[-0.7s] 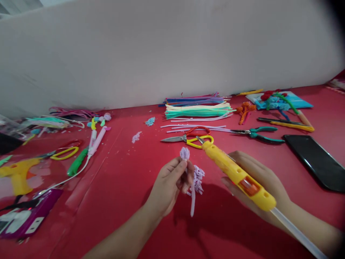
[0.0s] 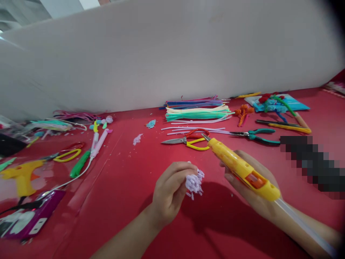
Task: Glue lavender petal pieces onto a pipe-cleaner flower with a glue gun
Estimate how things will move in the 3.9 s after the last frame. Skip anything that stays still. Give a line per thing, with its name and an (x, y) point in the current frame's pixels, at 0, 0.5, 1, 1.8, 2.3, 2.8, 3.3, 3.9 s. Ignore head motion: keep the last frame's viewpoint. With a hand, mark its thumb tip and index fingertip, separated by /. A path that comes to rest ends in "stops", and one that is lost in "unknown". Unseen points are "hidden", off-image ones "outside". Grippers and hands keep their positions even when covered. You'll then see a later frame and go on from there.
lavender pipe-cleaner flower with stem: (191, 183) (192, 184) (184, 157) stops
yellow hot glue gun: (241, 170) (239, 171) (241, 189) (234, 193) stops
left hand: (169, 182)/(182, 175) (167, 184)/(183, 176) (168, 165)/(172, 171) stops
right hand: (208, 171)/(208, 169) (206, 173)/(204, 170) (206, 191)/(204, 191) (202, 197)/(208, 199) (201, 198)/(210, 201) (202, 197)/(211, 200) (201, 194)/(212, 201) (200, 195)/(211, 201)

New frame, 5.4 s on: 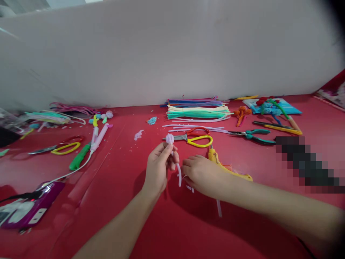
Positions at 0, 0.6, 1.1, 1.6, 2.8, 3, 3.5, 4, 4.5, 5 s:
lavender pipe-cleaner flower with stem: (170, 140) (173, 142) (187, 152) (191, 156) (191, 156) (191, 156) (190, 157) (190, 164) (193, 168) (194, 168)
small lavender petal piece: hidden hidden (202, 148) (196, 157) (193, 158) (193, 158) hidden hidden hidden hidden
left hand: (155, 144)/(157, 150) (156, 148)/(160, 155) (170, 157)/(174, 166) (176, 161)/(179, 170) (176, 162)/(180, 171) (177, 163)/(180, 171) (177, 162)/(178, 169) (172, 166)/(181, 165) (174, 170)/(183, 165) (176, 169)/(186, 166)
right hand: (169, 175)/(168, 178) (171, 166)/(166, 165) (191, 146)/(185, 148) (185, 153)/(182, 156) (184, 158)/(183, 158) (184, 158)/(183, 158) (190, 159)/(188, 156) (192, 162)/(187, 164) (192, 173)/(187, 176) (191, 174)/(186, 175)

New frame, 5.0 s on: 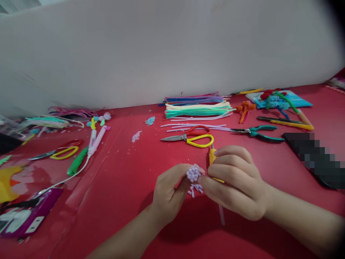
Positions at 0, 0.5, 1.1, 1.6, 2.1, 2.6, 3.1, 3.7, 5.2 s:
lavender pipe-cleaner flower with stem: (194, 173) (181, 157) (180, 152) (183, 155) (183, 154) (183, 154) (183, 154) (182, 153) (172, 147)
yellow hot glue gun: (216, 165) (216, 165) (220, 161) (236, 174) (233, 183) (231, 184) (231, 184) (230, 185) (211, 173)
left hand: (174, 175)/(184, 172) (167, 164)/(171, 170) (165, 159)/(171, 167) (168, 160)/(174, 171) (169, 160)/(172, 173) (169, 160)/(173, 172) (168, 160)/(173, 171) (168, 161)/(173, 171) (155, 153)/(160, 161)
right hand: (189, 182)/(183, 185) (212, 168)/(211, 166) (209, 168)/(207, 166) (205, 175)/(206, 178) (205, 189)/(207, 189) (202, 188)/(211, 192) (200, 188)/(211, 193) (200, 187)/(212, 194) (176, 169)/(174, 173)

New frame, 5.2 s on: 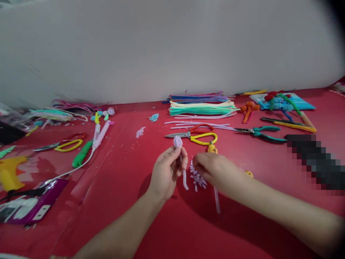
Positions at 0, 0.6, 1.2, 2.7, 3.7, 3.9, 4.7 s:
lavender pipe-cleaner flower with stem: (178, 142) (195, 156) (197, 157) (195, 155) (198, 169) (198, 168) (191, 148)
yellow hot glue gun: (215, 153) (215, 153) (215, 153) (215, 153) (215, 153) (215, 153) (215, 164)
left hand: (161, 148)/(166, 156) (178, 161)/(183, 170) (180, 162)/(185, 173) (181, 162)/(184, 173) (182, 171)/(189, 171) (182, 171)/(190, 173) (173, 156)/(180, 161)
right hand: (180, 165)/(178, 169) (186, 155)/(184, 157) (188, 153)/(185, 155) (187, 161)/(185, 157) (194, 174)/(189, 171) (194, 175)/(189, 172) (217, 174)/(206, 170)

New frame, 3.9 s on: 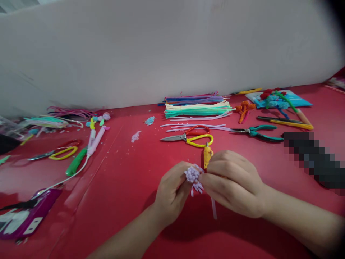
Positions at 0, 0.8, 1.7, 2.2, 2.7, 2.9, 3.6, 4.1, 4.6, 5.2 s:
lavender pipe-cleaner flower with stem: (192, 174) (185, 152) (180, 152) (180, 152) (179, 151) (180, 152) (181, 152) (180, 154) stops
yellow hot glue gun: (208, 158) (212, 167) (241, 186) (237, 185) (238, 186) (237, 185) (236, 188) (240, 194) (232, 193) (230, 193)
left hand: (175, 178)/(184, 179) (167, 162)/(174, 166) (165, 160)/(169, 169) (165, 161)/(170, 168) (164, 160)/(170, 166) (165, 161)/(171, 167) (167, 162)/(169, 166) (163, 163)/(164, 170) (164, 164)/(161, 175) (165, 164)/(160, 174)
right hand: (187, 181)/(181, 179) (214, 177)/(203, 173) (214, 195)/(220, 196) (207, 193)/(211, 194) (210, 193)/(216, 197) (210, 191)/(214, 195) (209, 192)/(206, 194) (211, 202)/(213, 201) (204, 199)/(211, 197) (199, 197)/(212, 199)

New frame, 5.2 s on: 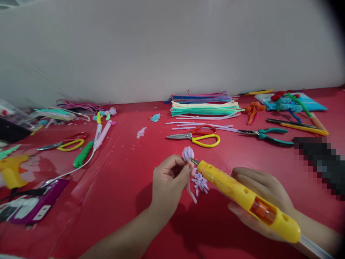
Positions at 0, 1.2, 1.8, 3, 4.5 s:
lavender pipe-cleaner flower with stem: (188, 155) (185, 144) (179, 140) (201, 162) (200, 160)
yellow hot glue gun: (245, 197) (227, 168) (223, 172) stops
left hand: (172, 162)/(168, 172) (166, 150)/(170, 153) (160, 148)/(161, 152) (178, 168)/(178, 173) (181, 167)/(178, 172)
right hand: (208, 199)/(221, 201) (222, 175)/(215, 170) (175, 182)/(176, 182) (195, 165)/(188, 160) (190, 166)/(186, 162)

